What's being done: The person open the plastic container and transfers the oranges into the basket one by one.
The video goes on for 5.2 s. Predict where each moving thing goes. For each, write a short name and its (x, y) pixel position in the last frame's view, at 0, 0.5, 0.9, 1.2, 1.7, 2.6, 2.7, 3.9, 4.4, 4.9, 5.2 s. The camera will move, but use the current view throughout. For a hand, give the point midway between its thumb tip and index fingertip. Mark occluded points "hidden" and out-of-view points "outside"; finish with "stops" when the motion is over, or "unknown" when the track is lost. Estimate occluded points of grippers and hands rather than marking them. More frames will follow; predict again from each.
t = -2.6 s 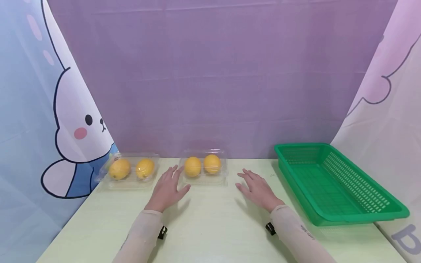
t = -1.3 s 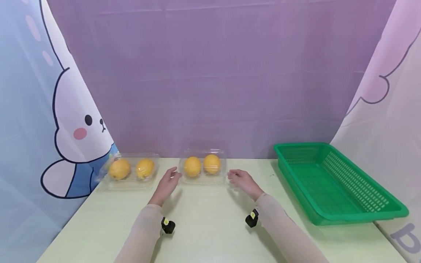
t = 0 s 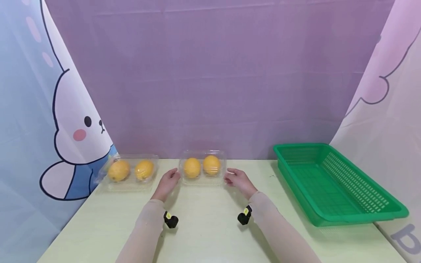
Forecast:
clear plastic clamshell container: (203, 168) (204, 169) (205, 171) (206, 173) (207, 175) (211, 179) (212, 180) (216, 185) stops
orange: (211, 165) (212, 166) (214, 168) (214, 170) (217, 172) (220, 177) (221, 178) (225, 182) stops
left hand: (176, 171) (177, 172) (178, 174) (178, 175) (180, 177) (183, 183) (183, 183) (187, 188) (190, 190) stops
right hand: (225, 173) (226, 174) (228, 176) (229, 177) (232, 180) (237, 185) (237, 186) (242, 190) stops

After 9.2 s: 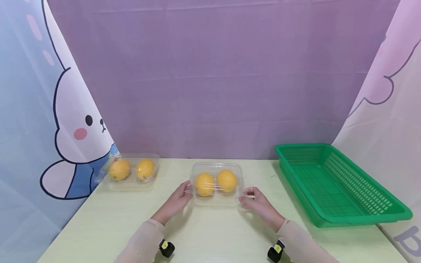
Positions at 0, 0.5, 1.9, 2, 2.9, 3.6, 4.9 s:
left hand: (190, 187) (189, 186) (188, 178) (188, 177) (188, 166) (189, 162) (190, 155)

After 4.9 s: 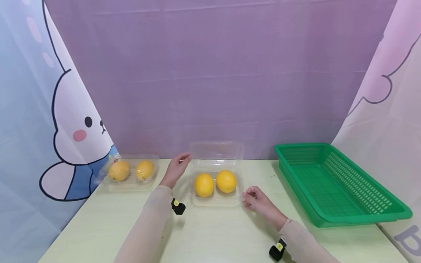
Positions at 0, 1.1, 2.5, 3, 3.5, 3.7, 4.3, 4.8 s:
clear plastic clamshell container: (216, 180) (217, 177) (217, 177) (218, 180) (219, 183) (219, 184) (220, 187) (219, 189)
orange: (226, 182) (226, 182) (226, 182) (228, 184) (229, 187) stops
left hand: (189, 155) (191, 156) (192, 168) (193, 170) (194, 173) (194, 174) stops
right hand: (244, 195) (243, 195) (242, 192) (244, 195) (246, 198) (247, 200) (248, 203) unknown

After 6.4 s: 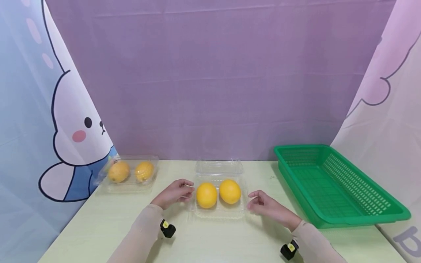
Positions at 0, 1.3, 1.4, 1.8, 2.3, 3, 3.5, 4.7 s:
right hand: (248, 201) (241, 184) (240, 184) (234, 184) (228, 185) (223, 189) stops

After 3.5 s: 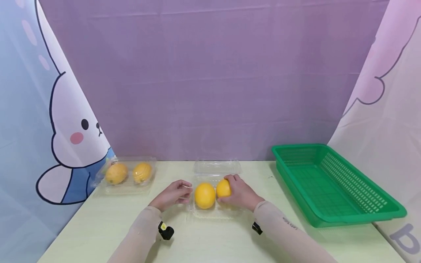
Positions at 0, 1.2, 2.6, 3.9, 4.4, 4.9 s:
orange: (226, 191) (225, 190) (229, 181) (238, 171) (244, 168) (251, 164)
right hand: (220, 190) (220, 188) (225, 181) (234, 171) (240, 169) (248, 163)

